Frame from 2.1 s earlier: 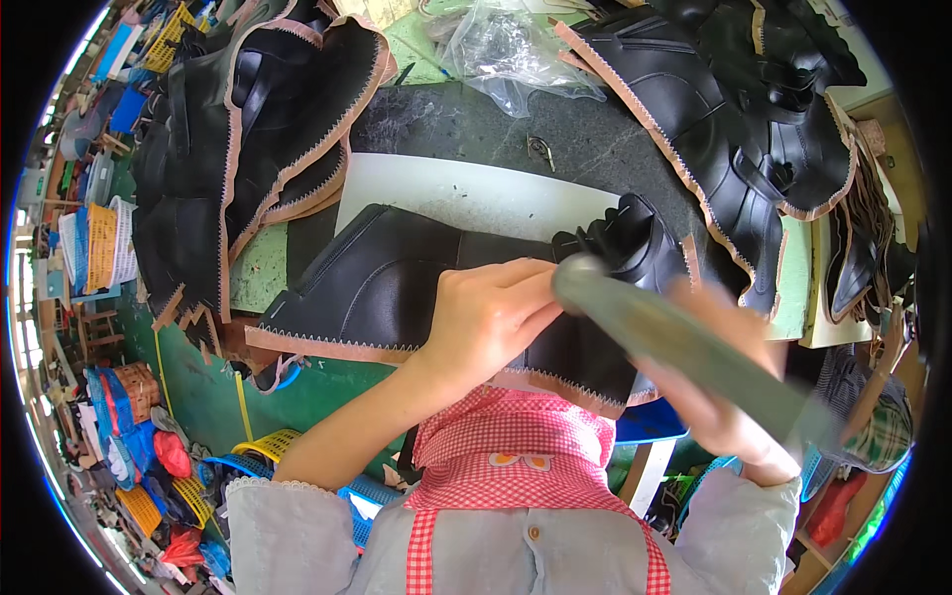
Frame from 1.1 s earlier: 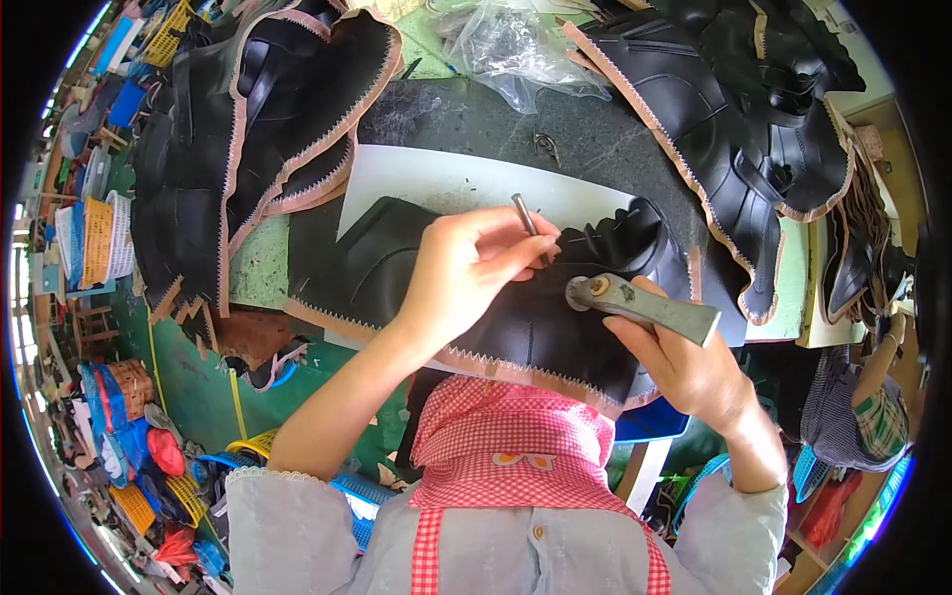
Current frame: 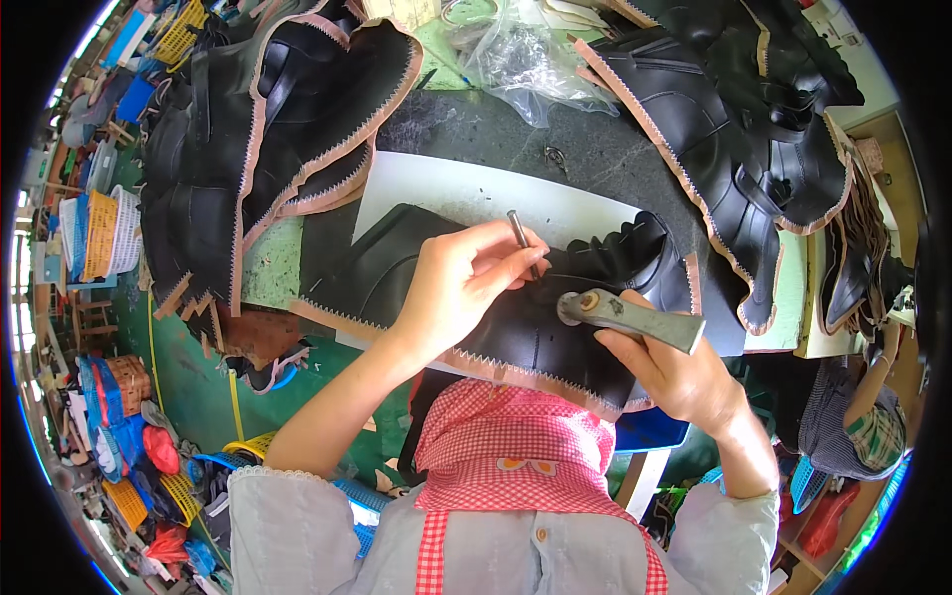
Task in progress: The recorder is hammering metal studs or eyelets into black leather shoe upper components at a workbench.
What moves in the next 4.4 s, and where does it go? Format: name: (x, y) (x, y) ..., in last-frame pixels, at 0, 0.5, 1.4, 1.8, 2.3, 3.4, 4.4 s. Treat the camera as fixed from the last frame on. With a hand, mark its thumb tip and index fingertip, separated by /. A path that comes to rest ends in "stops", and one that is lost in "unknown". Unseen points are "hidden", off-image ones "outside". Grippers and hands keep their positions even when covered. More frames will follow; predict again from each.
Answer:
metal hammer: (628, 317) (653, 322) (717, 220) (818, 216) (616, 371) (651, 293) (655, 290)
thin metal punch: (522, 238) (528, 256) hidden hidden (295, 77) (537, 228) (538, 227)
black leather shoe upper: (500, 312) (495, 305) (250, 137) (239, 158) (275, 131) stops
black leather shoe upper: (711, 146) (711, 146) (702, 132) (711, 127) (513, 293) (511, 306) (511, 305)
left hand: (534, 253)/(539, 251) (526, 274)/(531, 265) (197, 117)/(180, 135) (314, 122)/(304, 119) (288, 105)/(301, 113) (557, 250)/(556, 238) (552, 245)/(557, 233)
right hand: (614, 346)/(607, 333) (615, 337)/(629, 319) (720, 230)/(732, 201) (778, 206)/(779, 177) (614, 378)/(626, 353) (632, 318)/(646, 307) (638, 313)/(633, 297)

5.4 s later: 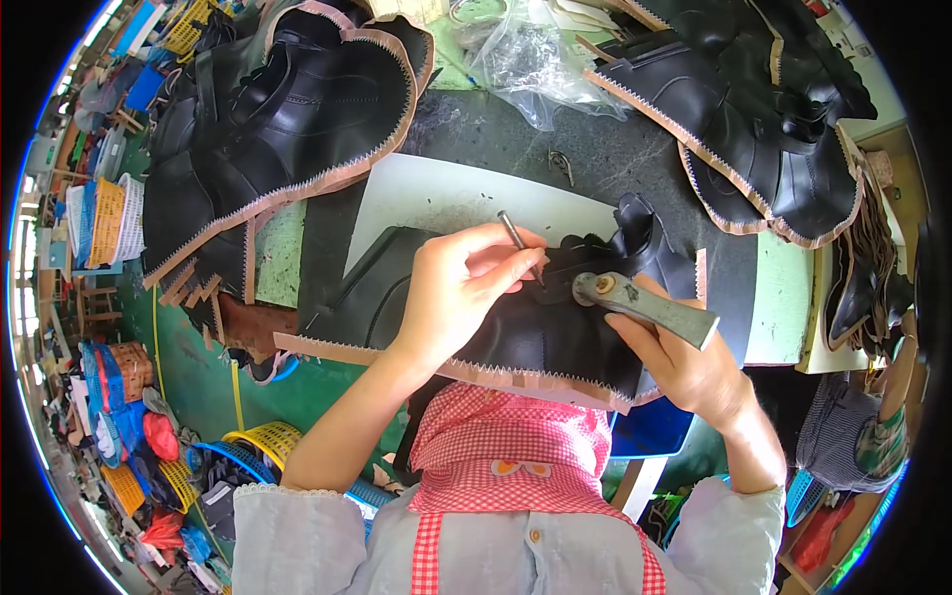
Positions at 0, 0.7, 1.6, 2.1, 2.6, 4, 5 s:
metal hammer: (643, 305) (645, 309) (638, 321) (762, 209) (768, 168) (677, 336) (736, 375)
thin metal punch: (516, 238) (514, 240) (497, 190) hidden hidden (607, 239) (598, 240)
black leather shoe upper: (506, 312) (503, 315) (506, 312) (314, 122) (245, 131) (270, 122) (270, 122)
black leather shoe upper: (724, 123) (724, 123) (724, 123) (724, 123) (739, 112) (561, 294) (568, 294)
left hand: (531, 256)/(539, 246) (532, 263)/(540, 254) (510, 212)/(499, 224) (200, 106)/(173, 129) (314, 102)/(306, 102) (607, 265)/(618, 254) (619, 306)/(625, 286)
right hand: (622, 326)/(624, 311) (620, 336)/(624, 317) (609, 343)/(622, 329) (735, 225)/(747, 199) (762, 173)/(763, 155) (649, 354)/(672, 345) (713, 393)/(713, 366)

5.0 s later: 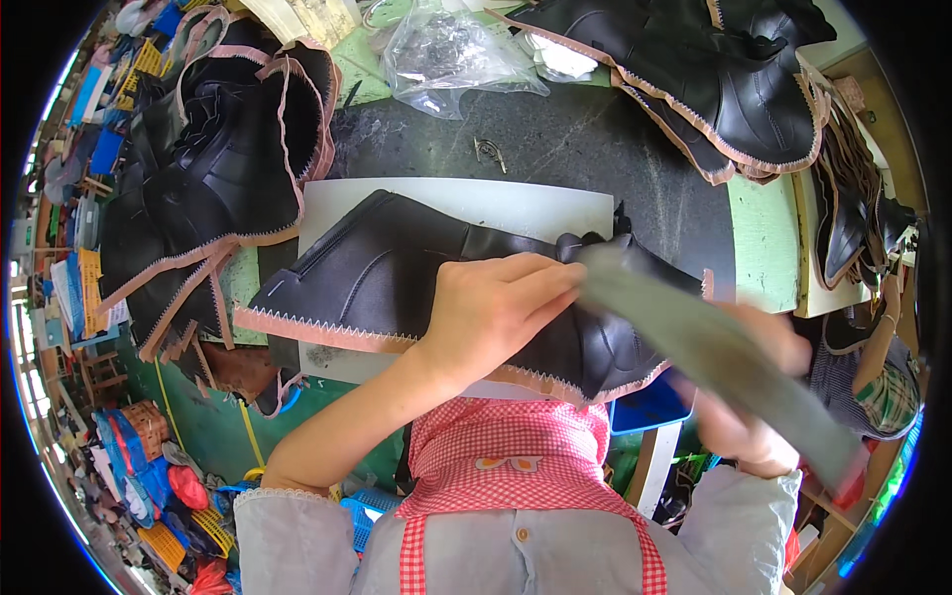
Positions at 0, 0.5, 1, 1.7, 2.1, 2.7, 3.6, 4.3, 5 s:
metal hammer: (707, 350) (645, 302) (657, 308) (736, 307) (626, 302) (632, 321) (670, 207) (772, 106) (639, 361)
thin metal punch: (533, 225) (532, 226) (519, 231) (534, 262) (502, 226) (517, 260) hidden hidden (509, 230)
black leather shoe upper: (491, 295) (490, 295) (483, 291) (474, 296) (477, 295) (474, 294) (507, 319) (193, 139) (163, 154)
black leather shoe upper: (692, 71) (692, 71) (692, 71) (692, 71) (692, 71) (692, 71) (692, 71) (656, 39) (469, 291)
left hand: (569, 290)/(570, 267) (543, 250)/(550, 246) (540, 260)/(549, 252) (538, 279)/(538, 263) (511, 244)/(524, 238) (519, 281)/(522, 267) (508, 276)/(470, 245) (123, 186)/(116, 188) (503, 259)/(512, 250)
right hand: (681, 374)/(678, 342) (616, 324)/(617, 301) (614, 336)/(628, 312) (647, 344)/(662, 307) (597, 330)/(600, 309) (598, 344)/(602, 306) (624, 238)/(623, 200) (756, 111)/(743, 90) (623, 377)/(631, 346)

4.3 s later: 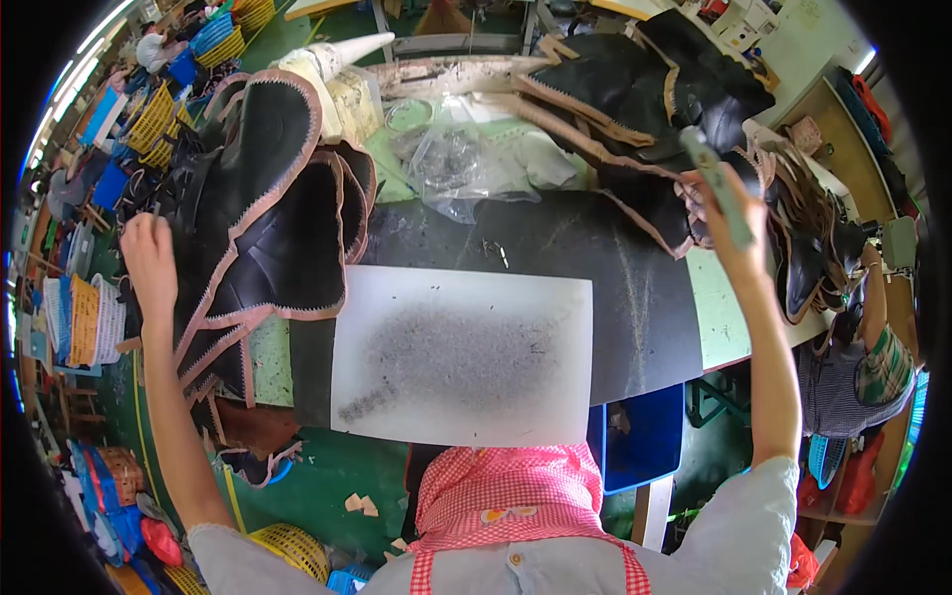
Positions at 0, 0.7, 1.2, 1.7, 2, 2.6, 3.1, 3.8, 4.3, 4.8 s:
metal hammer: (717, 186) (623, 399) (592, 338) (599, 341) (653, 303) (601, 330) (604, 329) (600, 322) (581, 340) (582, 340)
thin metal punch: hidden (520, 307) (500, 291) (499, 292) (522, 312) (500, 293) (494, 290) (489, 299) (475, 298) hidden
black leather shoe upper: (625, 149) (500, 348) (498, 346) (497, 349) (487, 353) (491, 354) (491, 356) (490, 358) stops
left hand: (161, 224)/(152, 224) (517, 329)/(522, 322) (510, 310)/(515, 293) (516, 310)/(516, 302) (526, 325)/(524, 313) (511, 310)/(517, 304) (512, 312)/(517, 304) (499, 316)/(500, 308) (489, 312)/(496, 307) (500, 353)/(506, 336)
right hand: (704, 193)/(693, 178) (612, 413)/(616, 389) (579, 349)/(587, 336) (579, 360)/(593, 343) (615, 330)/(618, 308) (583, 351)/(582, 337) (578, 359)/(582, 341) (582, 350)/(589, 332) (566, 364)/(565, 350) (558, 377)/(567, 350)

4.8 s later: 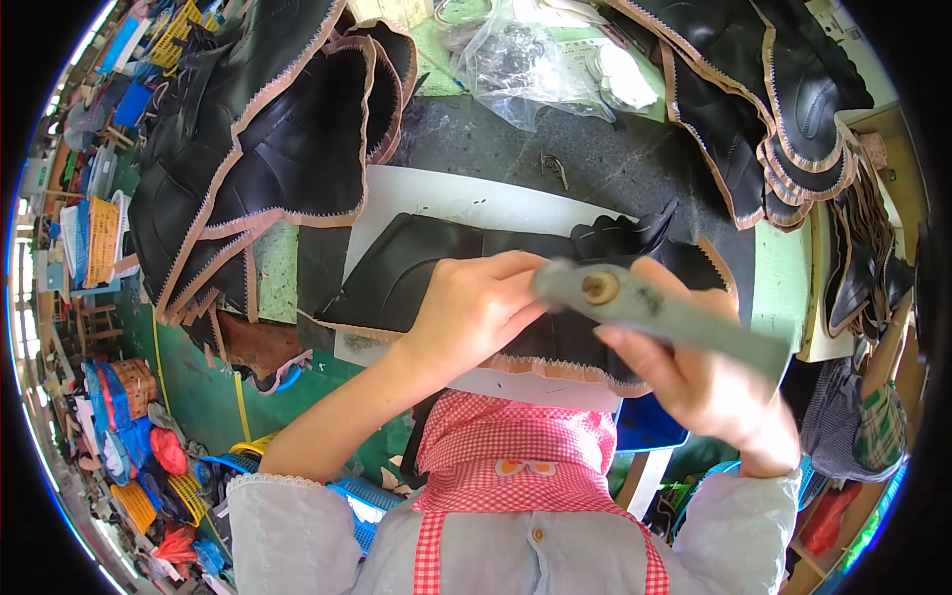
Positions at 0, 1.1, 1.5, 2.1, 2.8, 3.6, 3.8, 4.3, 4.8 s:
metal hammer: (654, 311) (774, 71) (817, 47) (626, 226) (662, 325) (666, 330) (658, 326) (661, 325) (699, 320)
thin metal punch: hidden hidden hidden hidden (571, 247) (598, 242) (563, 224) stops
black leather shoe upper: (524, 297) (154, 128) (180, 100) stops
black leather shoe upper: (768, 71) (768, 71) (784, 82) (590, 316) (536, 296) (527, 295) stops
left hand: (545, 295)/(555, 277) (115, 149)/(98, 166) (123, 158)/(120, 157) unknown
right hand: (617, 350)/(634, 318) (773, 84)/(790, 84) (805, 66)/(824, 61) (639, 297)/(624, 236) (645, 335)/(665, 322) (640, 339)/(653, 329) (635, 332)/(649, 323) (638, 333)/(648, 320) (664, 338)/(674, 314)

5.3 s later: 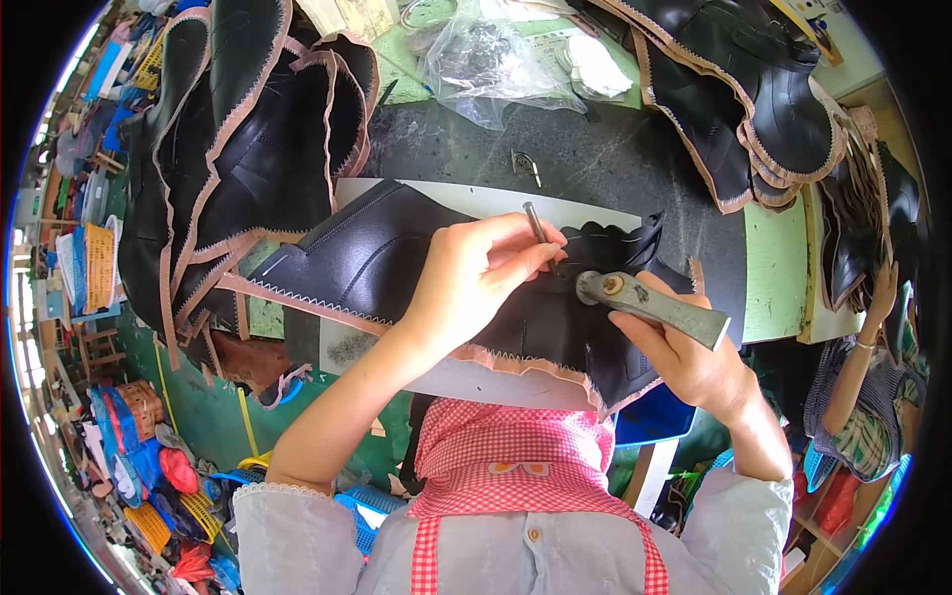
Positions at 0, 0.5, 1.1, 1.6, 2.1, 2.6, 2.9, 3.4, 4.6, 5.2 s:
metal hammer: (650, 305) (651, 297) (767, 292) (631, 310) (631, 311) (634, 304) (626, 300) (649, 297) (743, 113) (778, 229)
thin metal punch: (537, 228) (538, 229) (565, 263) (497, 216) (509, 221) (507, 233) (504, 223) (522, 251) hidden (200, 128)
black leather shoe upper: (503, 295) (501, 297) (497, 294) (496, 296) (496, 296) (495, 297) (494, 296) (489, 296) (239, 165) (233, 166)
black leather shoe upper: (736, 70) (736, 70) (736, 70) (736, 70) (736, 70) (736, 70) (736, 70) (736, 70) (720, 48) (707, 202)
left hand: (545, 250)/(555, 242) (545, 254)/(548, 248) (554, 276)/(566, 258) (514, 236)/(523, 223) (527, 243)/(528, 232) (526, 253)/(529, 242) (517, 247)/(526, 241) (521, 264)/(519, 253) (158, 194)/(151, 200) (202, 139)/(222, 157)
right hand: (623, 322)/(630, 311) (614, 322)/(619, 301) (724, 338)/(712, 263) (600, 330)/(611, 315) (606, 333)/(608, 317) (600, 322)/(609, 302) (601, 325)/(598, 298) (599, 338)/(606, 289) (737, 110)/(741, 108) (745, 212)/(752, 163)

